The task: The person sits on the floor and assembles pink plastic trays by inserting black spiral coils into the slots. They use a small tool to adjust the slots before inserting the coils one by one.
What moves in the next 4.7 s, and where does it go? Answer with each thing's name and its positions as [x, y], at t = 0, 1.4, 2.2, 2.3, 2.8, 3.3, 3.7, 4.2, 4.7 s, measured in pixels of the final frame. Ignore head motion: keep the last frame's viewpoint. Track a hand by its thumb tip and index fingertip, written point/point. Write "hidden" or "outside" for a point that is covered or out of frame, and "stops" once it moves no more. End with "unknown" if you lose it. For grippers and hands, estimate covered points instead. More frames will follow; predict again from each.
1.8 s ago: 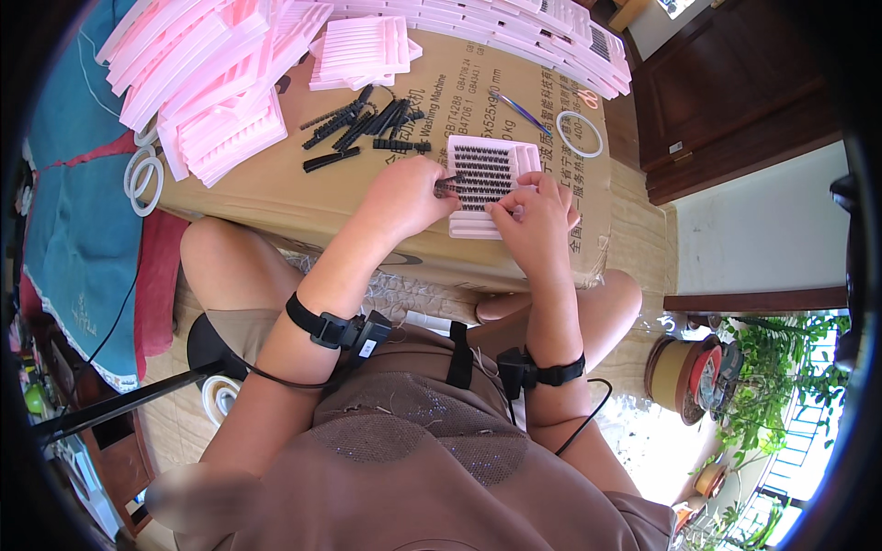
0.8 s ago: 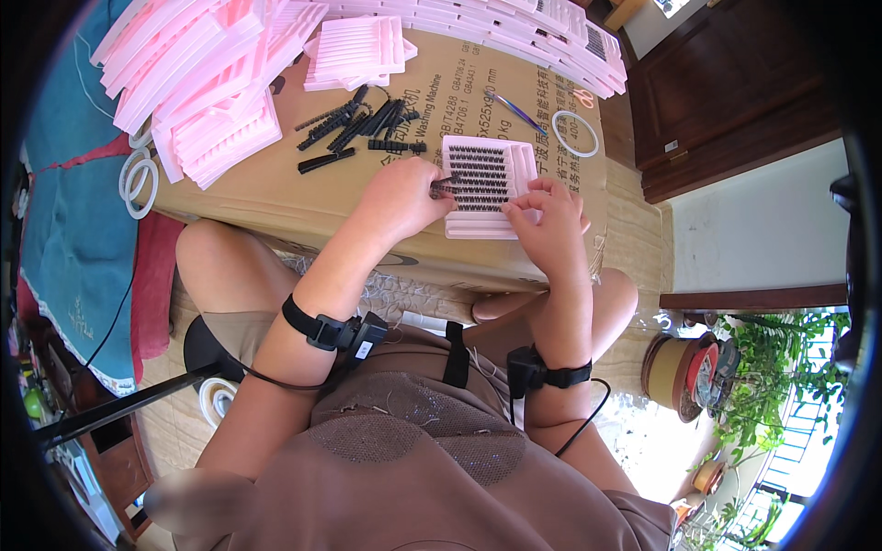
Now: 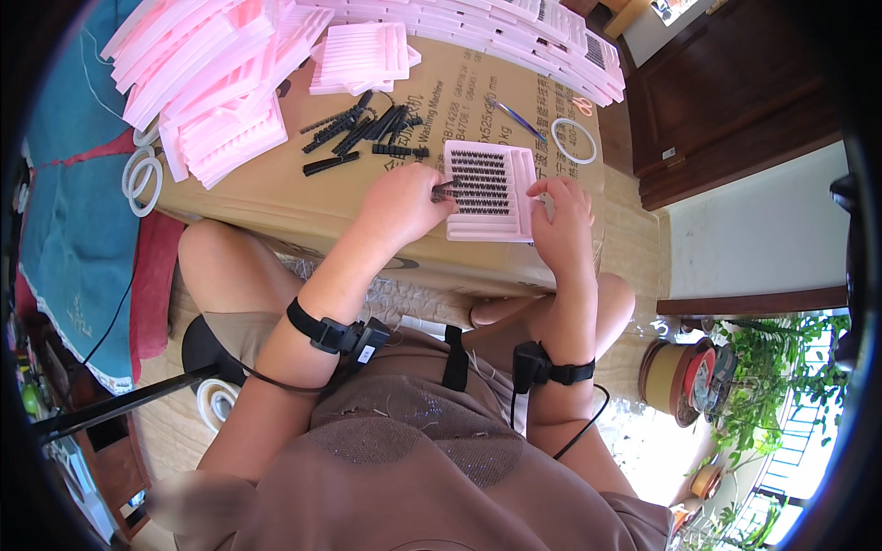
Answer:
bunch of black strips: [444, 191] [439, 170] [435, 186] [436, 189] [437, 189] [443, 191] stops
black fringed strip: hidden [461, 165] [491, 206] [484, 206] [464, 208] [465, 209] [480, 212] stops
left hand: [453, 207]/[436, 196] [443, 153]/[462, 164] [437, 201]/[438, 192] [440, 202]/[440, 193] [440, 203]/[438, 193] [445, 206]/[438, 194] stops
right hand: [530, 208]/[527, 201] [481, 149]/[467, 149] [480, 206]/[483, 204] [475, 204]/[477, 205] [469, 205]/[473, 204] [469, 206]/[472, 205] [475, 216]/[483, 214] [487, 211]/[499, 213] [503, 214]/[512, 213]

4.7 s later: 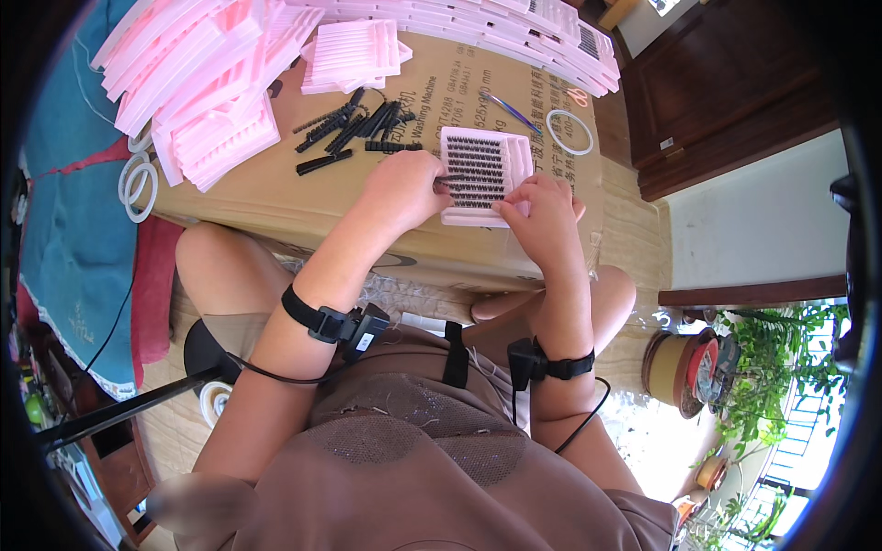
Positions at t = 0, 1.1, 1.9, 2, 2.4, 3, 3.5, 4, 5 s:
bunch of black strips: [444, 185] [442, 184] [447, 200] [451, 198] [417, 151] [437, 192] [437, 191] [440, 190] [454, 189]
black fringed strip: hidden hidden hidden [460, 167] [522, 149] [490, 206] [473, 211] stops
left hand: [447, 202]/[436, 190] [442, 199]/[434, 188] [458, 180]/[473, 182] [461, 175]/[479, 182] [427, 144]/[448, 157] [444, 204]/[441, 195] [443, 202]/[441, 199] [439, 204]/[444, 197] [448, 208]/[443, 197]
right hand: [499, 207]/[508, 207] [491, 208]/[471, 205] [458, 158]/[453, 166] [461, 158]/[453, 165] [531, 139]/[521, 130] [482, 210]/[487, 205] [474, 210]/[475, 208] [474, 210]/[474, 208] [490, 215]/[499, 211]

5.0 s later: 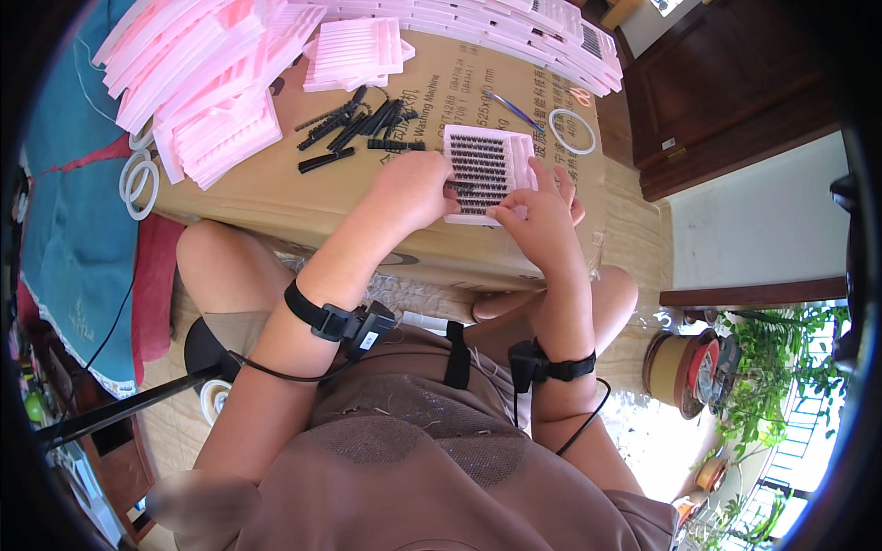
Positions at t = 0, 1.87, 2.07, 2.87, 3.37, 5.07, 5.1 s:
pink tray with black strips: [489, 175] [496, 173] [521, 107] outside stops
bunch of black strips: [456, 187] [398, 162] [367, 152] [380, 162] [361, 131] [329, 132] [329, 132]
left hand: [451, 207]/[445, 196] [432, 176]/[428, 182] [396, 149]/[403, 162] [405, 160]/[413, 160] [360, 139]/[372, 139] [317, 145]/[314, 131] [301, 151]/[299, 141]
right hand: [492, 214]/[501, 210] [511, 219]/[515, 210] [549, 142]/[557, 132] outside [377, 80]/[380, 70] [578, 179]/[579, 184] [592, 185]/[593, 190]

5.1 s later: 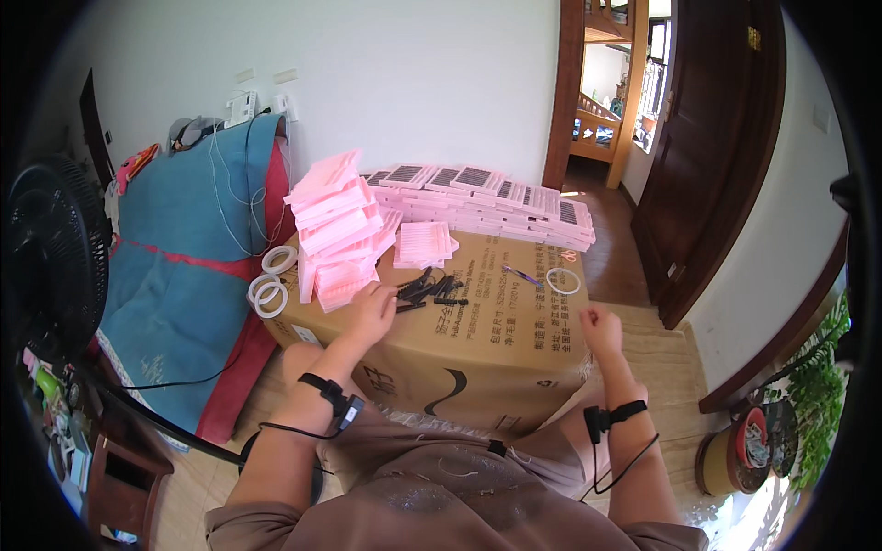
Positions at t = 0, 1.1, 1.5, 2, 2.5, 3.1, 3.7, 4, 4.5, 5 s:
empty pink slotted tray: [324, 176] [324, 176] [327, 176] [337, 154] [483, 268] [470, 294] stops
blue-purple tweezers: [522, 275] [522, 275] [520, 277] [517, 279] [529, 276] [511, 291] [471, 275] [469, 274] [465, 280] [473, 275]
left hand: [395, 299]/[393, 294] [346, 335]/[337, 351] [309, 209]/[304, 207] [313, 177]/[313, 168] [449, 283]/[461, 278] [446, 280]/[454, 266] [450, 283]/[451, 262] [449, 282]/[451, 261] stops
right hand: [582, 312]/[586, 317] [541, 259]/[544, 261] [517, 275]/[518, 267] [523, 282]/[525, 278] [524, 267]/[521, 279] [499, 295]/[497, 303] [473, 280]/[478, 282] [470, 279]/[475, 283] [467, 286]/[472, 289] [472, 278]/[477, 284]

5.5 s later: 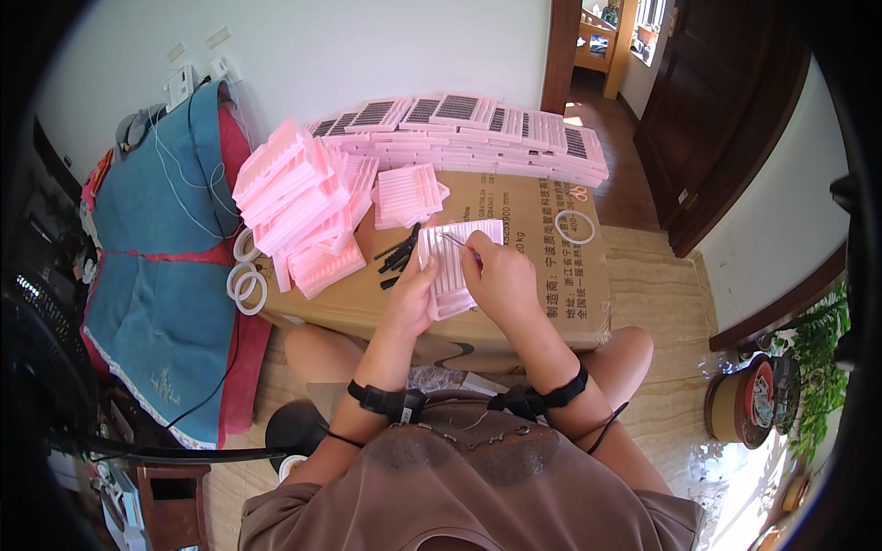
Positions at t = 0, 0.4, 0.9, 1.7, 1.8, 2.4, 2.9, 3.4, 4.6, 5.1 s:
empty pink slotted tray: [462, 269] [458, 266] [454, 265] [455, 263] [459, 264] [456, 264] [445, 259] stops
blue-purple tweezers: [467, 247] [466, 244] [472, 255] [474, 244] [474, 240] [468, 239] [470, 246] [465, 257] [480, 232] [488, 234]
left hand: [435, 253]/[434, 219] [428, 251]/[430, 219] [425, 250]/[426, 217] [420, 252]/[426, 218] [424, 254]/[429, 218] [422, 253]/[424, 217] [413, 250]/[416, 214] [420, 251]/[419, 214] [416, 250]/[419, 211] [412, 247]/[414, 209]
right hand: [467, 252]/[473, 256] [467, 247]/[474, 252] [471, 254]/[477, 259] [472, 248]/[478, 249] [472, 241]/[478, 244] [467, 240]/[477, 245] [468, 250]/[476, 253] [463, 256]/[472, 260] [477, 231]/[484, 237] [485, 238]/[492, 245]

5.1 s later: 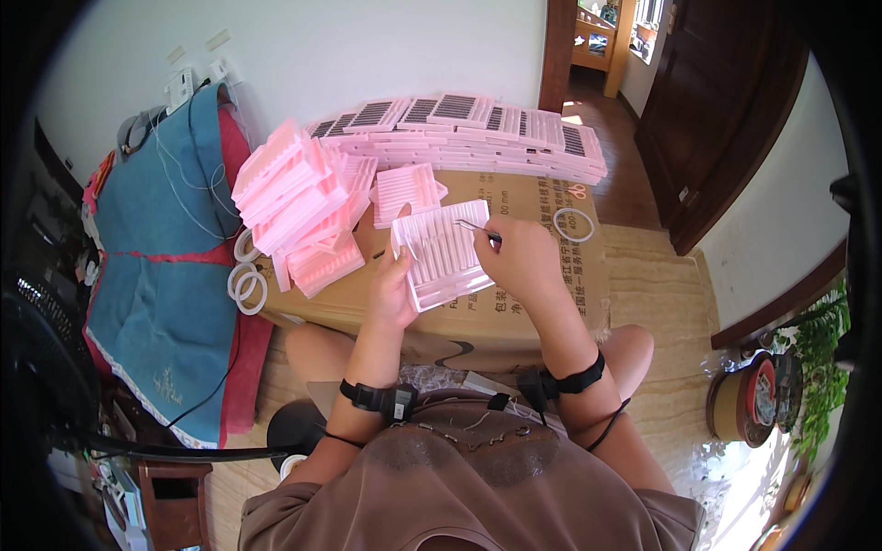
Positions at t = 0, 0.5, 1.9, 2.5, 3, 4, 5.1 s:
blue-purple tweezers: [485, 231] [480, 226] [492, 225] [500, 223] [502, 233] [502, 229] [502, 222]
right hand: [482, 236]/[489, 243] [479, 225]/[486, 232] [489, 222]/[497, 233] [496, 223]/[507, 234] [499, 231]/[507, 242] [499, 225]/[506, 237] [497, 219]/[502, 225]

